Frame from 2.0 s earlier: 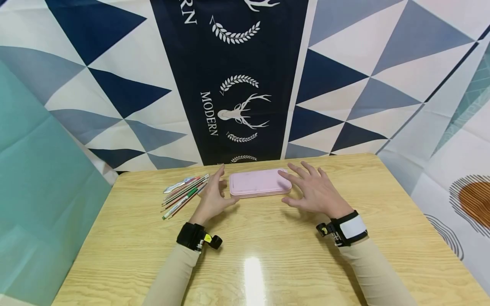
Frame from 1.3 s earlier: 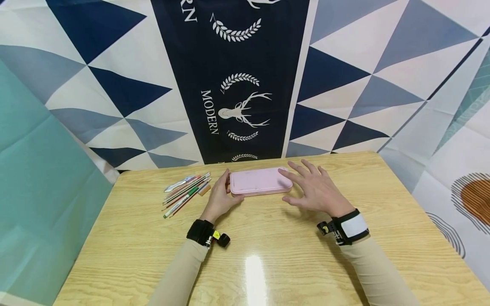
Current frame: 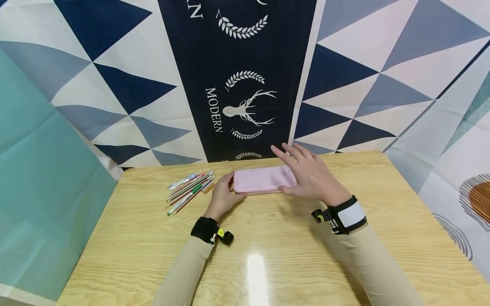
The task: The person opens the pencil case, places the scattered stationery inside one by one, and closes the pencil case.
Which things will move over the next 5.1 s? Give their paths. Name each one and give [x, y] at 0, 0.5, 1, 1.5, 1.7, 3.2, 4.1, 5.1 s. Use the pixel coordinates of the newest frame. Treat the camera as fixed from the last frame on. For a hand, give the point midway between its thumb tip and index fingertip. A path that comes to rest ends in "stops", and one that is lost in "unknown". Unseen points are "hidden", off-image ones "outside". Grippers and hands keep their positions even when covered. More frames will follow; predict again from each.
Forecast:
right hand: [284, 169] [272, 174] [268, 181] [267, 182] [269, 180] [267, 183] [261, 182] [262, 182]

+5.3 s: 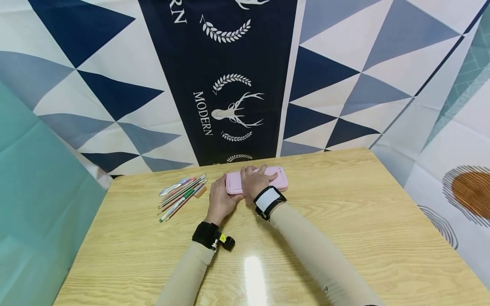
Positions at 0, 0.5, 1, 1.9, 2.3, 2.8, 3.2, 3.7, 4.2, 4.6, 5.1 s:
pink pencil case: [256, 181] [256, 180] [256, 181] [255, 180] [255, 179] [255, 177] [254, 175] [254, 172] stops
right hand: [253, 183] [253, 183] [254, 182] [260, 181] [258, 172] [260, 163] [259, 157] [257, 151] [258, 153] stops

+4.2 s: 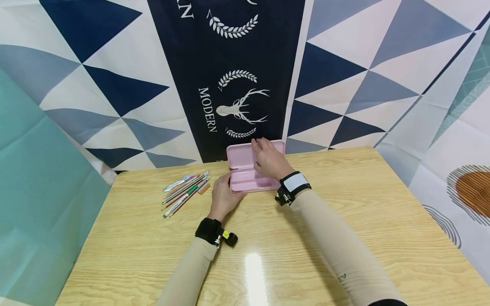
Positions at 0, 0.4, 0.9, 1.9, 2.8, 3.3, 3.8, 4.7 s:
right hand: [262, 150] [262, 152] [261, 153] [262, 152] [285, 151] [290, 152] [291, 161] [291, 167]

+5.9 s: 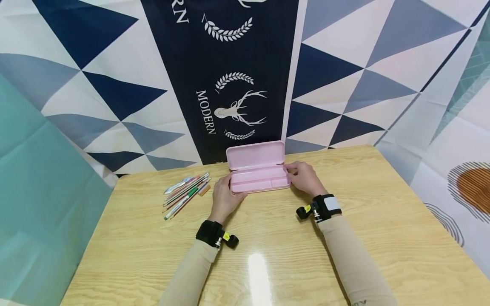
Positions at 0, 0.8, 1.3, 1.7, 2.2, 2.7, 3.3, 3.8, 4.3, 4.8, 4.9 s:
left hand: [248, 183] [247, 183] [247, 182] [245, 180] [239, 172] [232, 174] [219, 179] [214, 185] [213, 189] stops

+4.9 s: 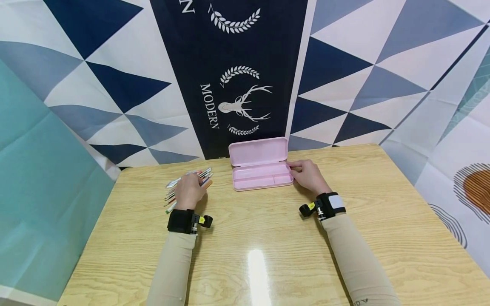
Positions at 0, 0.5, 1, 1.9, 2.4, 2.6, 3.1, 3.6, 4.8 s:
orange and blue eraser: [207, 184] [207, 184] [207, 183] [206, 178] [204, 174] [204, 172] [202, 164] [205, 165] [220, 168]
left hand: [214, 188] [213, 188] [213, 187] [214, 184] [211, 176] [211, 173] [207, 166] [210, 167] [227, 171]

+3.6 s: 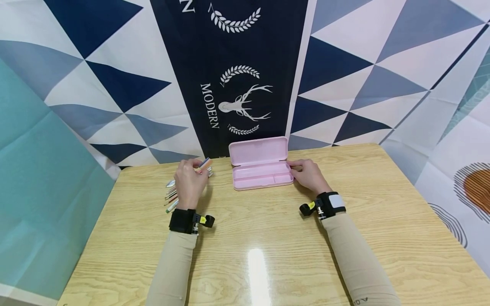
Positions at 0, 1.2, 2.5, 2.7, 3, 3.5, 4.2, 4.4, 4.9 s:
orange and blue eraser: [205, 165] [220, 168] [248, 171] [251, 171] [259, 171] [268, 172] [276, 175] [278, 176] [281, 177]
left hand: [210, 167] [227, 170] [252, 174] [256, 174] [265, 173] [275, 173] [279, 176] [281, 177] [285, 176]

